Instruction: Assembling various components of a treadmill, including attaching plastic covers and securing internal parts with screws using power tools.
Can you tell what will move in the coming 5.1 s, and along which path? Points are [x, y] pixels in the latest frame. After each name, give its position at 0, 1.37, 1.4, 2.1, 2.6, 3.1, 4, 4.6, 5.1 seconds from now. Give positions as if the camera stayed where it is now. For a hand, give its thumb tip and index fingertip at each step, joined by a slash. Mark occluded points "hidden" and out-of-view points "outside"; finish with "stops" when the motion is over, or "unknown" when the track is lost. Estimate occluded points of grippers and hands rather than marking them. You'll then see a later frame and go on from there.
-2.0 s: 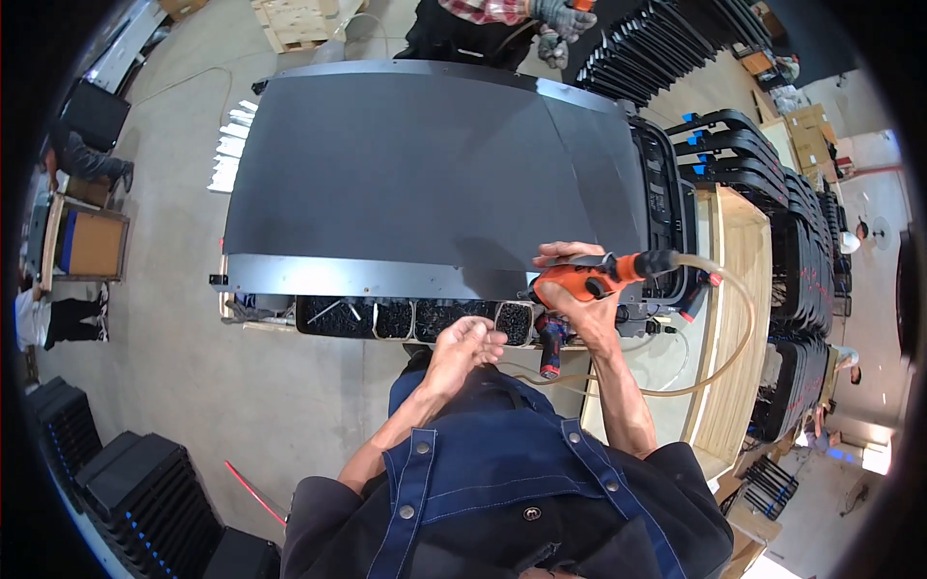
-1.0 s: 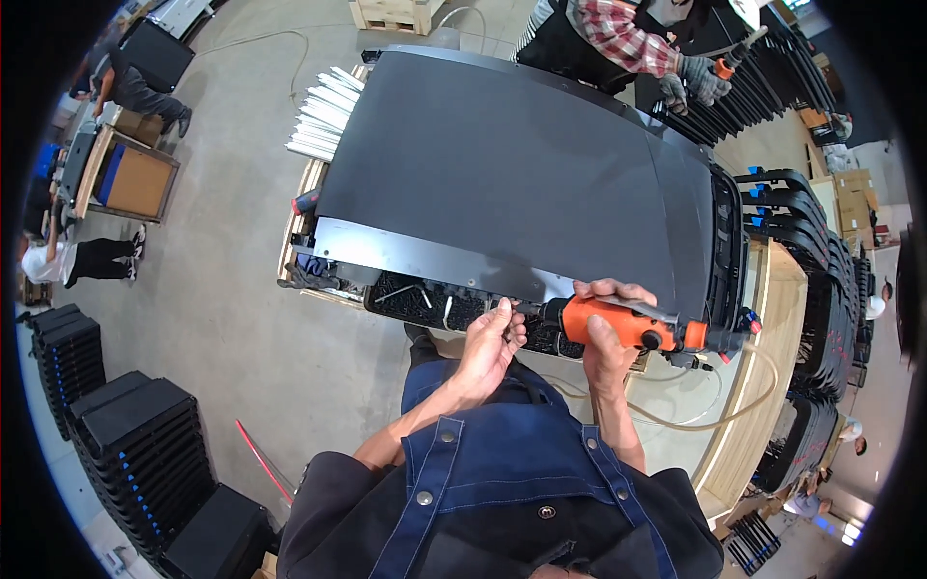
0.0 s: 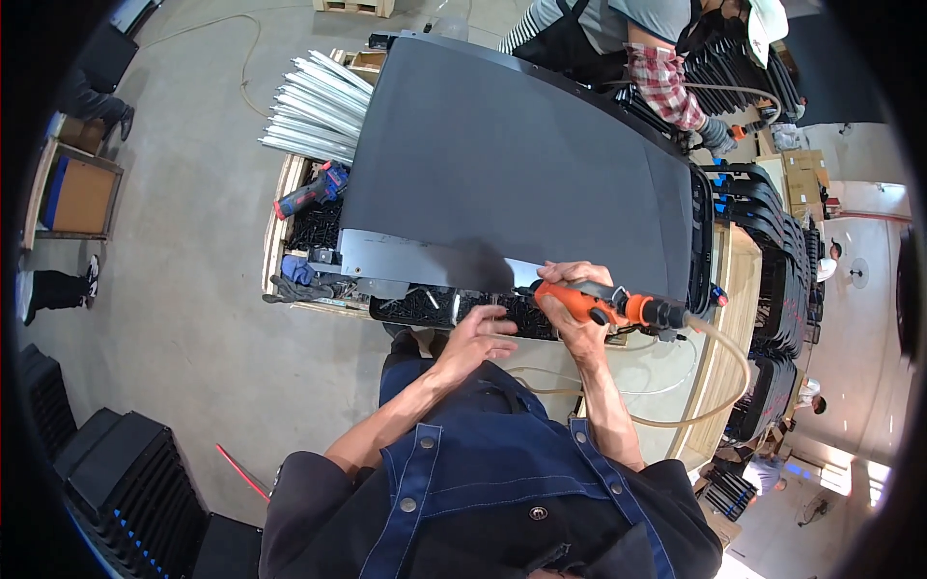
orange pneumatic screwdriver: [591, 301] [555, 284] [549, 282] [427, 273] [420, 260] [538, 313] [637, 330] [677, 346] hidden
left hand: [495, 341]/[501, 312] [433, 317]/[433, 312] [426, 313]/[427, 309] [371, 289]/[397, 302] [381, 308]/[401, 331] [417, 338]/[424, 340] [491, 336]/[493, 341] [658, 366]/[651, 364] [716, 348]/[715, 344]
right hand: [543, 297]/[570, 275] [547, 285]/[555, 251] [539, 281]/[548, 248] [353, 273]/[359, 239] [350, 275]/[354, 245] [487, 320]/[527, 281] [635, 330]/[639, 327] [662, 380]/[657, 369] [676, 363]/[670, 360]

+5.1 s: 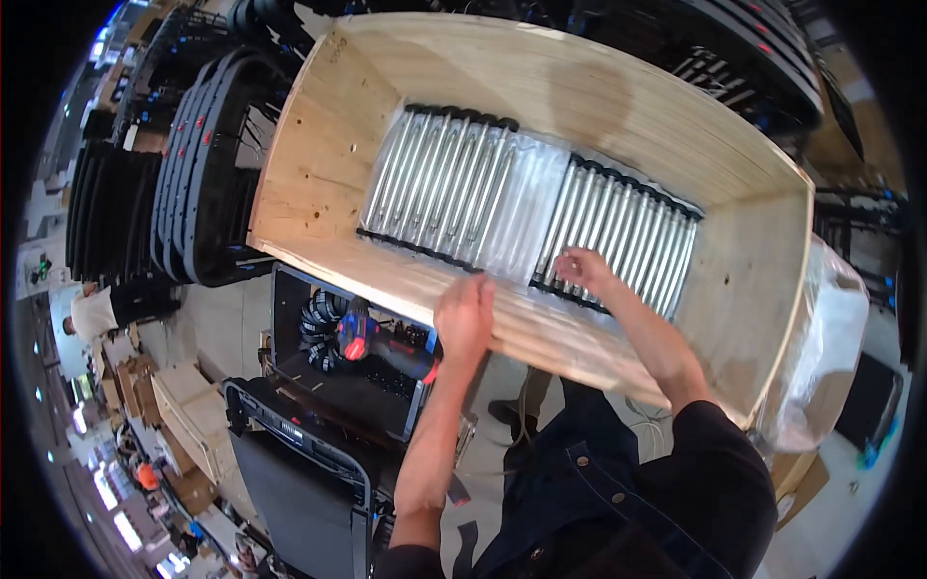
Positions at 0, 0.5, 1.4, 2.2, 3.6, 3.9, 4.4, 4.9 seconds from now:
silver roller with black pulley: hidden [497, 215] [412, 425] [363, 525] [407, 484] [403, 486] [341, 496] [285, 468]
black drive belt loop: hidden hidden hidden [348, 348] [353, 560] [360, 561] [303, 529] [246, 486]
left hand: [486, 290]/[478, 284] [495, 306]/[488, 298] [512, 460]/[493, 440] [381, 529]/[400, 511] [401, 514]/[389, 490] [396, 518]/[379, 493] [321, 523]/[332, 484] [265, 479]/[271, 465]
right hand: [564, 250]/[559, 252] [478, 259]/[487, 257] [551, 472]/[529, 434] [366, 331]/[372, 325] [382, 518]/[383, 511] [394, 526]/[392, 516] [341, 519]/[318, 495] [284, 487]/[251, 470]

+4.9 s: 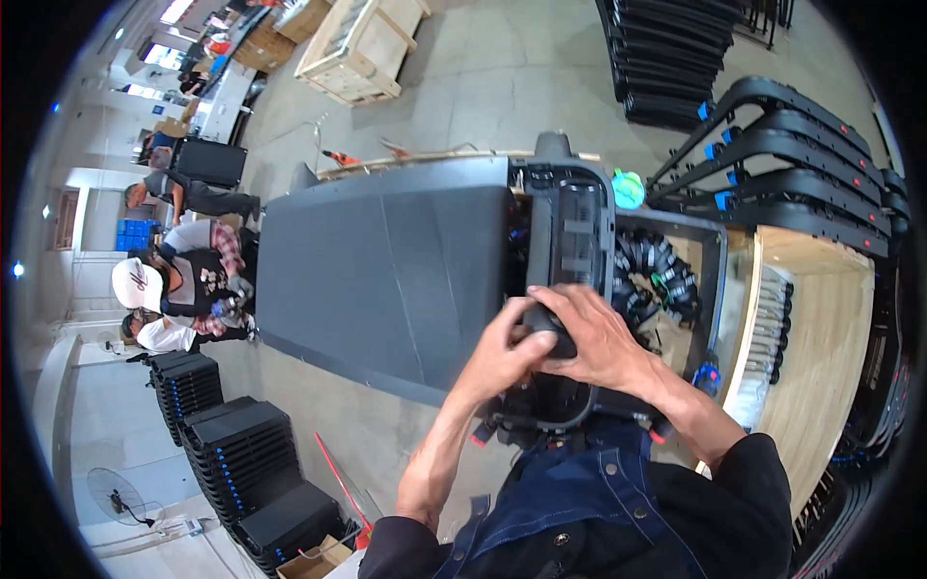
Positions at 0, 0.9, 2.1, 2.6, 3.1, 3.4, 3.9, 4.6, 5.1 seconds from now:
silver roller with black pulley: [547, 330] [473, 161] [531, 290] [551, 282] [531, 304] [540, 293] stops
black drive belt loop: [553, 330] [498, 137] [538, 171] [544, 161] stops
long black bolt: hidden hidden hidden hidden hidden hidden [640, 355] [534, 429] [541, 390]
left hand: [546, 331]/[540, 300] [468, 182]/[458, 173] [498, 430]/[496, 429] [527, 412]/[518, 413] [517, 414]/[503, 411] [518, 408]/[505, 405] [506, 412]/[505, 405] [522, 429]/[529, 424] [508, 391]/[525, 391]
right hand: [546, 363]/[543, 293] [472, 123]/[499, 141] [541, 161]/[569, 177] [554, 147]/[571, 162] [632, 248]/[627, 259] [616, 372]/[621, 365] [633, 361]/[640, 351] [545, 442]/[550, 435] [553, 419]/[554, 411]

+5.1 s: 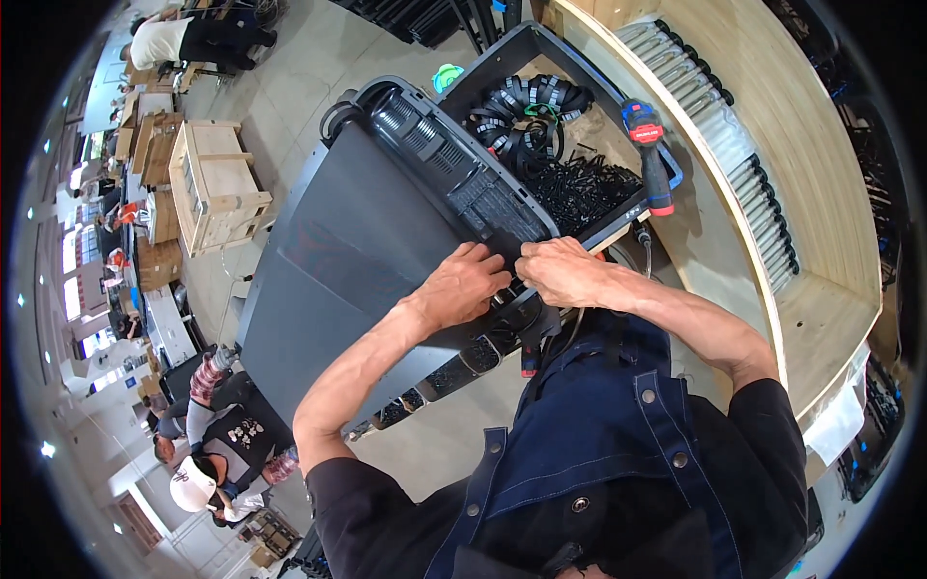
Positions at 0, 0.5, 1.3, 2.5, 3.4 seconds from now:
blue and red cordless drill with long bit: [647, 145] [647, 145] [672, 148] [645, 228] [628, 205]
long black bolt: [514, 272] [507, 274] hidden [509, 297] [509, 297]
left hand: [484, 298]/[495, 283] [494, 299]/[496, 283] [498, 303]/[498, 294] [495, 308]/[497, 298] [434, 258]/[421, 240]
right hand: [544, 282]/[538, 276] [532, 292]/[526, 284] [657, 165]/[666, 150] [653, 267]/[648, 254] [642, 248]/[630, 230]

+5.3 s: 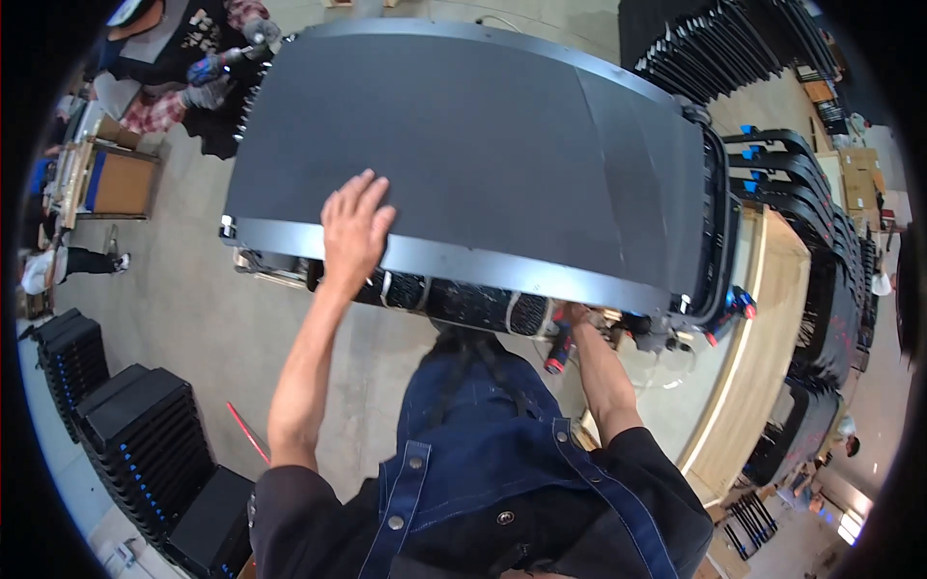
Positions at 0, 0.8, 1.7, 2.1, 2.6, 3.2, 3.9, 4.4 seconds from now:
black treadmill deck: [471, 166] [489, 147] [479, 150] [472, 153] [461, 158] [644, 112] [602, 166] [489, 137]
left hand: [389, 210]/[382, 183] [373, 228]/[368, 201] [386, 233]/[370, 201] [383, 280]/[401, 233] [379, 258]/[402, 233] unknown
right hand: [555, 278]/[552, 275] [564, 257]/[556, 253] [550, 264]/[540, 260] [548, 267]/[542, 263] [565, 264]/[560, 255] [562, 218]/[556, 207] [577, 295]/[569, 277] [579, 292]/[575, 303]

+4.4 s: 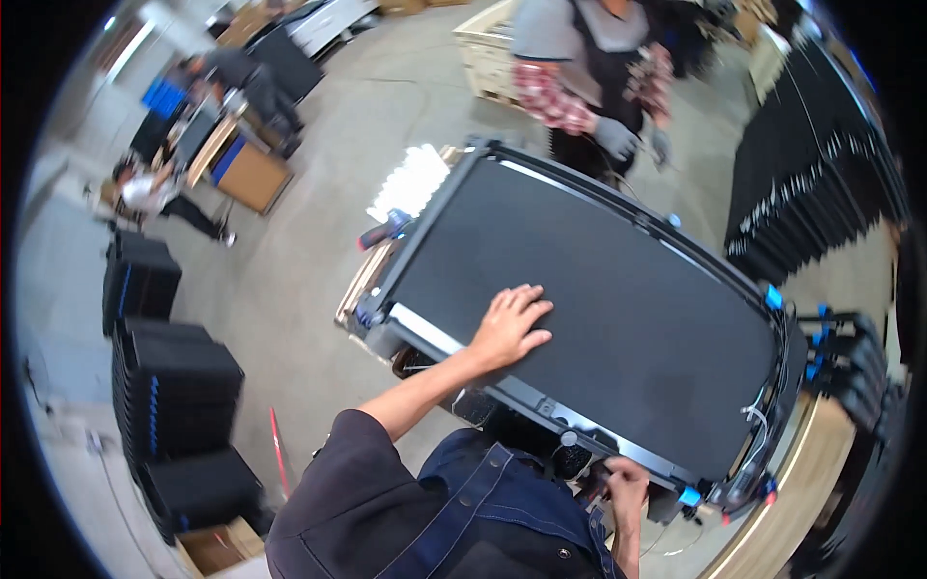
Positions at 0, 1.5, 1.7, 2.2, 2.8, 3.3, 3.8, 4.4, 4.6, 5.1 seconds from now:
black treadmill deck: [579, 311] [648, 377] stops
blue and red cordless drill: [597, 485] [603, 521] [607, 529] [636, 525] [647, 518] [653, 519] [659, 520] [650, 522] [659, 512] [685, 520]
left hand: [545, 333]/[546, 304] [553, 466]/[556, 455] [552, 463]/[551, 457] [579, 472]/[579, 473] [590, 474]/[597, 478] [598, 464]/[607, 472] [604, 463]/[613, 470] [629, 459]/[618, 467] [647, 439]/[645, 454] [663, 399]/[667, 397]
right hand: [613, 456]/[606, 465] [602, 546]/[612, 514] [604, 549]/[609, 519] [621, 544]/[631, 524] [628, 539]/[637, 521] [632, 536]/[643, 515] [639, 533]/[652, 514] [638, 537]/[659, 506] [642, 521]/[660, 501] [662, 529]/[671, 521]

